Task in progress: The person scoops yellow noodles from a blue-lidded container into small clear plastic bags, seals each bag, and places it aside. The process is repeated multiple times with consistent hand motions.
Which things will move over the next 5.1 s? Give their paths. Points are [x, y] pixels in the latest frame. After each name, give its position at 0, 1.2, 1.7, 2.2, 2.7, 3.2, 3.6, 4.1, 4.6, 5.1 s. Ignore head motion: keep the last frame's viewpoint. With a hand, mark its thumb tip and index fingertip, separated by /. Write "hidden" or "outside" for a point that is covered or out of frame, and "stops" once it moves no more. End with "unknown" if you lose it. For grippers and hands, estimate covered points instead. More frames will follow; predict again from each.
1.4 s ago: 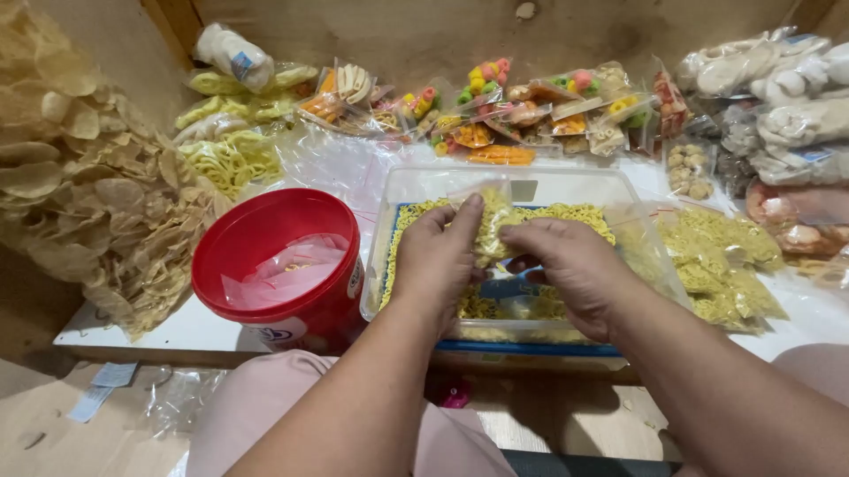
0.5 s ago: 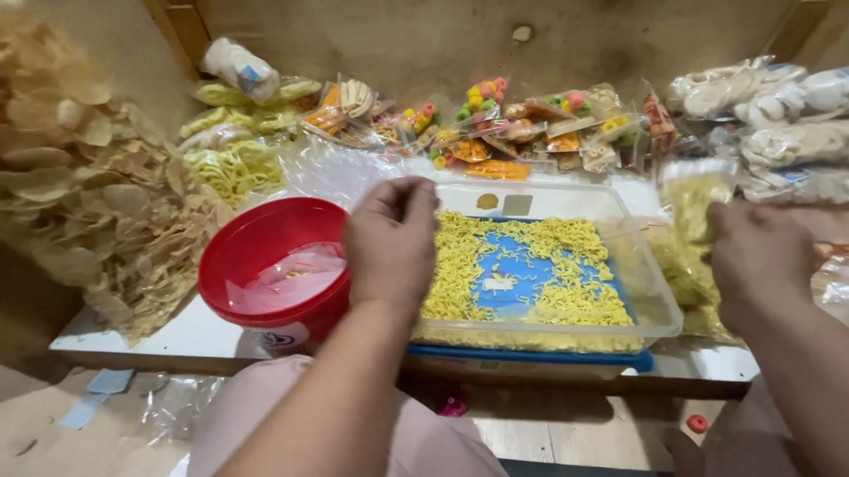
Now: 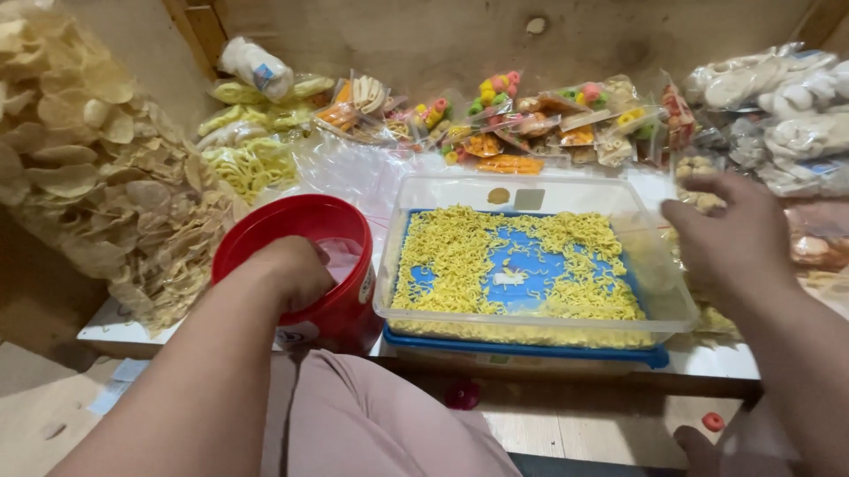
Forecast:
small clear zip bag: hidden [496, 220] [502, 242] [510, 231] [508, 235] [506, 240] [457, 233] [447, 234] [443, 226] [466, 245]
clear plastic spoon: [525, 305] [525, 305] [525, 305] [525, 305] [525, 305] [525, 305] [530, 307] [538, 228] [531, 250] [524, 276]
left hand: [324, 306]/[325, 260] [483, 226]/[456, 222] [506, 238]/[474, 208] [490, 244]/[488, 217] [492, 251]/[495, 222] [515, 260]/[498, 202] [473, 246]/[435, 193] [463, 247]/[427, 214] [451, 239]/[408, 190] [462, 260]/[455, 218]
right hand: [664, 201]/[681, 182] [512, 238]/[515, 208] [518, 236]/[507, 234] [534, 228]/[527, 216] [533, 231]/[517, 217] [525, 220]/[517, 220] [563, 316]/[552, 300] [572, 234]/[558, 225] [497, 276]/[484, 284] [560, 266]/[535, 276]

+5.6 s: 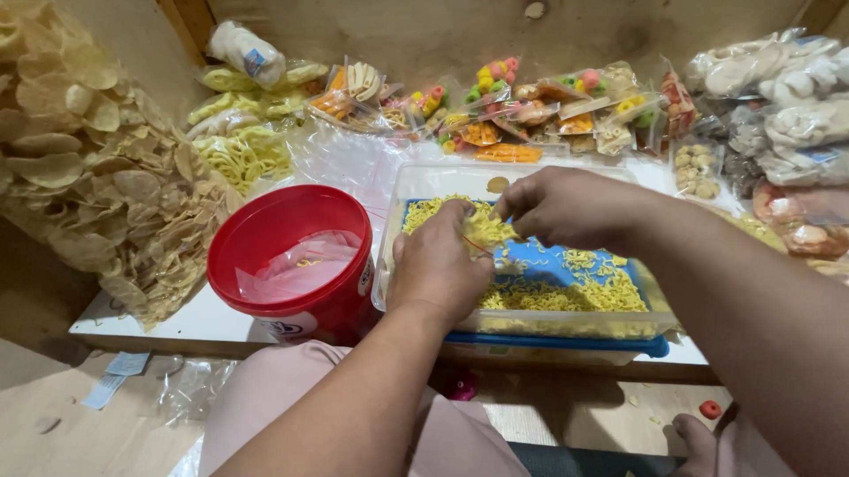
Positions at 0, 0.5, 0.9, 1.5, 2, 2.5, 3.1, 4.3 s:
small clear zip bag: [475, 241] [466, 228] [469, 230] [464, 228] [472, 239] [474, 234] [441, 212] [433, 207]
clear plastic spoon: [490, 228] [512, 201] [508, 237] [503, 286] [504, 220] [475, 220] [512, 223] hidden
left hand: [481, 262]/[468, 213] [478, 242]/[454, 205] [476, 244]/[456, 205] [466, 244]/[450, 207] [474, 259]/[462, 210] [484, 243]/[458, 203] [463, 218]/[434, 187] [454, 214]/[422, 180]
right hand: [520, 230]/[501, 235] [561, 185]/[533, 184] [586, 284]/[567, 295] [535, 292]/[522, 293] [537, 227]/[527, 225] [500, 211]/[481, 210] [547, 217]/[534, 216] [489, 294]/[479, 291]

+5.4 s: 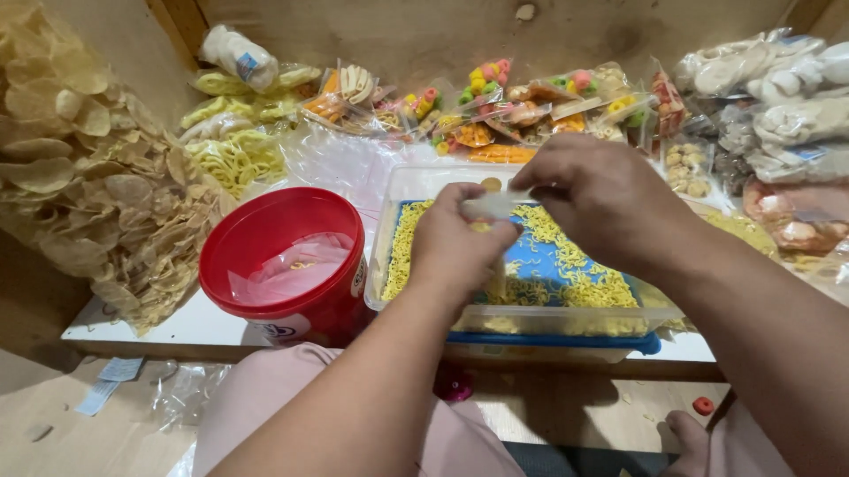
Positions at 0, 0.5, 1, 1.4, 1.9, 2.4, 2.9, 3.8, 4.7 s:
small clear zip bag: [488, 252] [432, 214] [422, 208] [393, 201] [484, 231] [479, 229] [511, 251] [516, 243] [518, 261]
clear plastic spoon: [494, 204] [577, 266] [515, 277] [468, 286] [500, 201] [513, 181] hidden hidden hidden
left hand: [514, 235]/[489, 197] [450, 219]/[423, 195] [444, 209]/[401, 182] [424, 196]/[373, 169] [488, 240]/[472, 176] [503, 227]/[456, 177] [506, 226]/[480, 189] [489, 212]/[491, 213] [511, 242]/[514, 235]
right hand: [536, 182]/[517, 194] [610, 247]/[583, 255] [476, 297]/[474, 299] [498, 286]/[493, 282] [539, 203]/[526, 199] [566, 169]/[544, 165] [540, 209]/[533, 215] [558, 201]/[545, 209] [537, 228]/[531, 229]

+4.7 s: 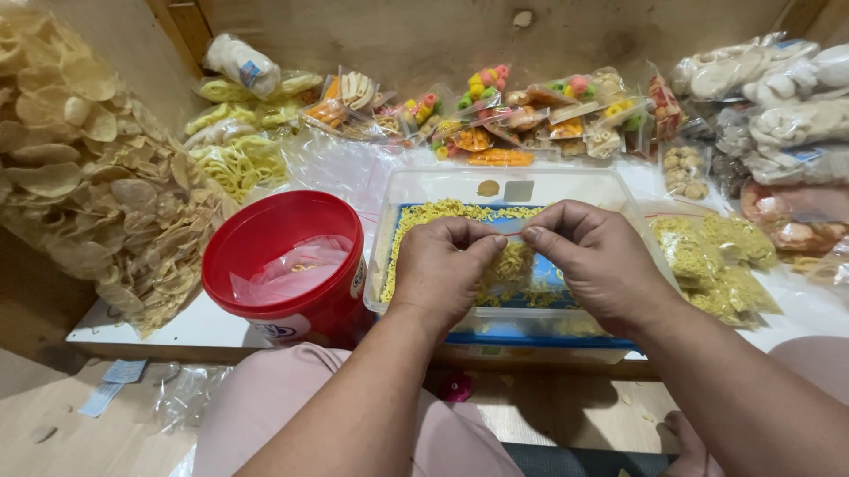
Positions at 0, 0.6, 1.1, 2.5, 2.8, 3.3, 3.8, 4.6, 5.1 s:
small clear zip bag: [509, 262] [507, 268] [511, 259] [512, 230] [509, 222] [513, 228] [757, 194] hidden hidden
left hand: [502, 243]/[506, 236] [506, 243]/[508, 236] [496, 235]/[501, 231] [496, 215]/[490, 226] [508, 183]/[470, 211] [524, 205]/[472, 216] [444, 185]/[434, 197] [252, 221]/[287, 196] [308, 261]/[295, 264]
right hand: [528, 229]/[522, 231] [520, 233]/[513, 234] [531, 224]/[522, 228] [517, 216]/[518, 239] [517, 219]/[523, 245] [530, 232]/[529, 217] [765, 197]/[777, 195] [670, 205]/[666, 191] [509, 281]/[500, 276]

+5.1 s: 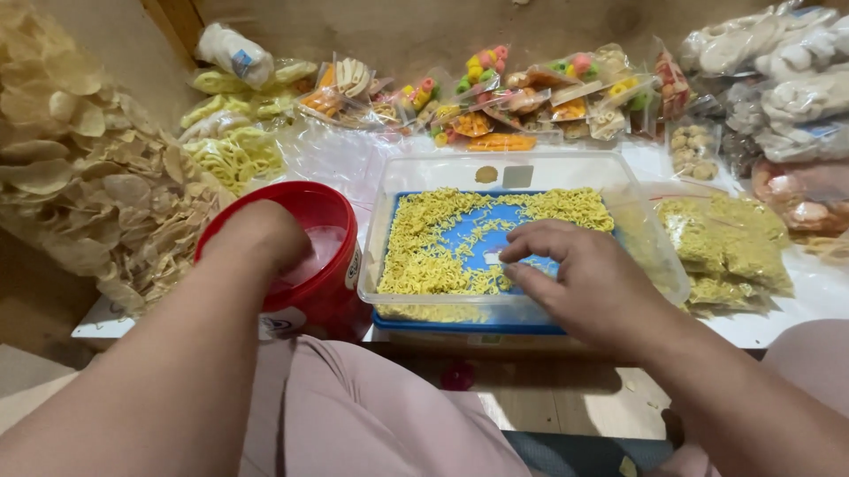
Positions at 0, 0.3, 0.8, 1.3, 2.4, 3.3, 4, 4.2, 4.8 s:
small clear zip bag: hidden [299, 167] [506, 206] [526, 206] [513, 222] [429, 206] [413, 208] [412, 205] [449, 226]
empty clear zip bag: hidden [288, 149] [455, 192] hidden [301, 221] stops
clear plastic spoon: [535, 280] [535, 280] [535, 280] [535, 280] hidden [532, 277] [522, 269] [519, 267] [511, 260]
left hand: [303, 255]/[289, 258] [265, 148]/[288, 153] [435, 179]/[433, 175] [316, 185]/[263, 156] [509, 236]/[489, 237] [452, 217]/[424, 203] [423, 211]/[403, 192] [426, 210]/[400, 189] [446, 251]/[427, 216]
right hand: [509, 271]/[500, 266] [518, 237]/[505, 231] [549, 192]/[543, 200] [554, 206]/[541, 196] [524, 236]/[523, 228] [559, 285]/[569, 279] [454, 231]/[449, 231] [459, 259]/[453, 267] [542, 255]/[539, 261]

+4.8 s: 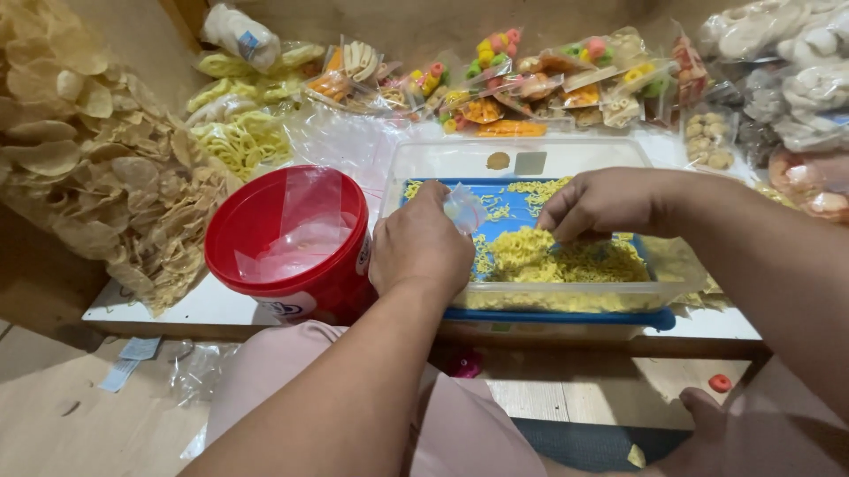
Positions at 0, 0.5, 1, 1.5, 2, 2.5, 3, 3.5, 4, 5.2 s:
small clear zip bag: [463, 209] [467, 219] [467, 205] [437, 146] [420, 188] [414, 185] [480, 198] [495, 194] [434, 162] [398, 160]
clear plastic spoon: [524, 245] [491, 210] [476, 197] [585, 230] [480, 261] [480, 258] [517, 168] [499, 186] [535, 142] [460, 266]
left hand: [460, 235]/[440, 199] [463, 239]/[456, 201] [481, 225]/[456, 193] [474, 152]/[440, 132] [452, 193]/[417, 171] [445, 191]/[410, 169] [488, 216]/[468, 186] [515, 217]/[490, 187] [450, 156]/[428, 144] [435, 159]/[396, 144]
right hand: [556, 240]/[553, 247] [526, 208]/[521, 213] [501, 192]/[484, 185] [618, 212]/[607, 217] [507, 275]/[504, 280] [518, 259]/[513, 259] [564, 169]/[555, 166] [534, 174]/[521, 179] [591, 164]/[563, 149] [496, 258]/[485, 258]

